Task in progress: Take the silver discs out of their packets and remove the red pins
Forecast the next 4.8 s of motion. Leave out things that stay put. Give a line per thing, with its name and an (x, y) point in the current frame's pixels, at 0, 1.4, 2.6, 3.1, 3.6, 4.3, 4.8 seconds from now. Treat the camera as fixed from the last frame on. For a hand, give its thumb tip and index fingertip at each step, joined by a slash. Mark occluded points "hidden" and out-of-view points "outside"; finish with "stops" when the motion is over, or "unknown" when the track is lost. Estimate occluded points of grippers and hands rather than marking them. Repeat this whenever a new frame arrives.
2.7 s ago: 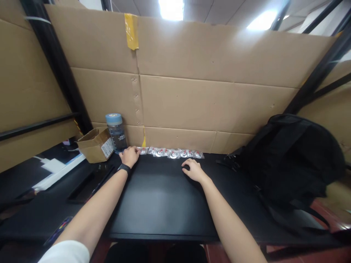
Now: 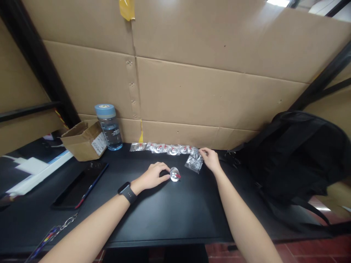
clear plastic packet: (194, 161) (201, 149) (201, 149) (201, 149) hidden hidden hidden
clear plastic packet: hidden (172, 154) (163, 161) (202, 144) (201, 149) (204, 152) (204, 152)
clear plastic packet: hidden hidden hidden hidden hidden (180, 153) (161, 164)
silver disc with red pin: hidden hidden hidden (167, 179) (166, 178) (153, 179) (153, 179)
left hand: (171, 176)/(171, 174) (167, 171)/(172, 163) (162, 159)/(164, 160) (164, 164)/(166, 161) (169, 177)/(170, 173) (162, 162)/(164, 163) (162, 171)/(165, 163)
right hand: (200, 150)/(199, 151) (176, 158)/(173, 156) (167, 160)/(168, 154) (204, 143)/(208, 143) (204, 149)/(202, 147) (183, 153)/(179, 151) (167, 159)/(162, 154)

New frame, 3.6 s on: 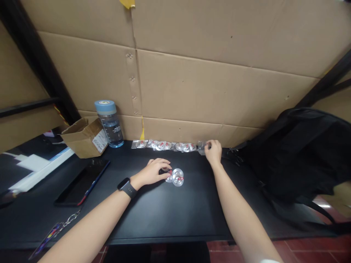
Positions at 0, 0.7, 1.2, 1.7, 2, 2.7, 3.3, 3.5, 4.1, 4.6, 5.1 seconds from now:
clear plastic packet: hidden (183, 151) (164, 163) (168, 157) (202, 144) (206, 148) (208, 148) (208, 148) (208, 148) (208, 148) hidden
clear plastic packet: (189, 148) (189, 148) (189, 148) (189, 148) (189, 148) (189, 148) (189, 148) (191, 149) (170, 161) (172, 160) (191, 143)
silver disc with red pin: (168, 176) (155, 177) stops
silver disc with red pin: hidden hidden hidden hidden hidden hidden hidden hidden hidden (171, 172) (169, 179)
left hand: (171, 174)/(172, 171) (164, 160)/(166, 161) (164, 169)/(167, 161) (161, 154)/(163, 153) (160, 156)/(161, 152) (161, 160)/(163, 159) (161, 161)/(163, 160) (161, 160)/(163, 160) (168, 164)/(168, 154) (168, 164)/(170, 163) (163, 156)/(165, 153)
right hand: (206, 146)/(204, 144) (185, 151)/(181, 149) (170, 157)/(164, 152) (174, 153)/(178, 145) (204, 143)/(207, 144) (203, 154)/(202, 152) (199, 151)/(197, 148) (193, 155)/(189, 147) (170, 165)/(173, 162) (173, 157)/(172, 157) (195, 146)/(197, 144)

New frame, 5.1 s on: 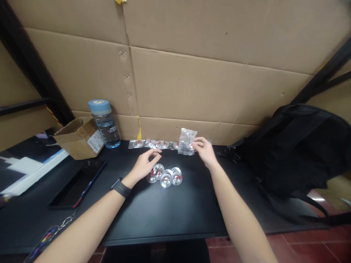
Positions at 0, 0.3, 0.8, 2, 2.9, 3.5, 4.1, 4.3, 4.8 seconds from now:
clear plastic packet: (187, 142) (208, 144) (204, 145) (201, 145) (204, 146) (204, 146) (204, 146) (204, 146) hidden
clear plastic packet: (174, 145) (174, 145) (174, 145) (174, 145) (169, 153) (167, 159) (165, 154) (162, 155) (206, 140)
left hand: (160, 155)/(162, 152) (160, 158)/(162, 154) (160, 159)/(162, 157) (160, 162)/(164, 162) (161, 157)/(162, 153) (165, 162)/(167, 161) (161, 154)/(162, 153) stops
right hand: (192, 145)/(194, 142) (211, 147)/(213, 149) (204, 150)/(204, 149) (201, 148)/(201, 146) (176, 153)/(174, 149) (170, 154)/(168, 155) (173, 153)/(175, 149) (164, 167)/(162, 158) (206, 146)/(202, 145)

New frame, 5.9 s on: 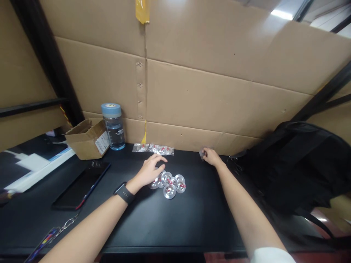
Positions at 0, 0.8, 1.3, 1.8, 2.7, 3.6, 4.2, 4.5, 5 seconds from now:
clear plastic packet: hidden (156, 151) (158, 153) (171, 164) (173, 165) (170, 162) (172, 162) (201, 148) (208, 153)
left hand: (164, 165)/(167, 163) (159, 161)/(163, 162) (158, 155)/(156, 150) (168, 171)/(169, 167) (166, 163)/(168, 161) (165, 160)/(164, 159) (167, 160)/(168, 160) (166, 161)/(167, 158) (164, 161)/(166, 160)
right hand: (206, 157)/(202, 154) (163, 156)/(160, 150) (169, 151)/(165, 151) (175, 159)/(172, 157) (178, 155)/(176, 154) (174, 163)/(177, 153) (173, 164)/(167, 162) (198, 156)/(194, 155) (209, 160)/(206, 157)

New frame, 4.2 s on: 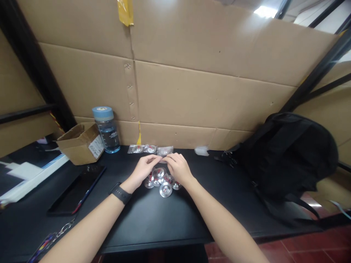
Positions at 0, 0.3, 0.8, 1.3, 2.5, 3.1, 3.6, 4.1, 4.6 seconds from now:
clear plastic packet: (163, 159) (193, 144) (202, 149) (199, 150) (198, 150) (201, 151) stops
clear plastic packet: (165, 150) (165, 150) (165, 150) (165, 150) (165, 150) (165, 150) (165, 150) (168, 157) (167, 164)
left hand: (161, 158)/(163, 159) (161, 160)/(163, 157) (160, 160)/(162, 159) (159, 161)/(162, 160) (161, 164)/(163, 164) (161, 164)/(163, 165) (159, 163)/(162, 162) (160, 158)/(159, 153) (165, 170)/(166, 160)
right hand: (168, 162)/(162, 161) (193, 152)/(189, 152) (204, 156)/(201, 153) (201, 152)/(199, 152) (201, 152)/(198, 147) (187, 152)/(184, 149) (169, 154)/(166, 152) (170, 156)/(168, 154) (170, 162)/(171, 162)

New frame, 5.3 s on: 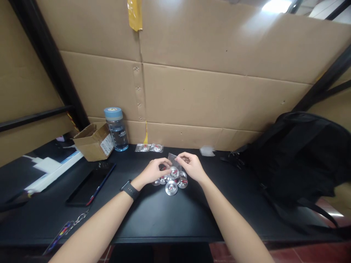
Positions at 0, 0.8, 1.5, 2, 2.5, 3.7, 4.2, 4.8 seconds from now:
clear plastic packet: (174, 162) (171, 155) (207, 152) (205, 150) (204, 149) (204, 150) (201, 149) (206, 150)
left hand: (171, 171)/(172, 166) (168, 158)/(167, 158) (166, 160)/(168, 156) (164, 161)/(167, 157) (165, 162)/(167, 159) (162, 161)/(165, 159) (162, 161)/(165, 160) (153, 157)/(155, 157)
right hand: (177, 159)/(176, 160) (176, 160)/(179, 152) (207, 159)/(204, 158) (205, 152)/(205, 155) (205, 153)/(204, 151) (207, 152)/(204, 152) (198, 150)/(197, 151) (161, 151)/(157, 148)

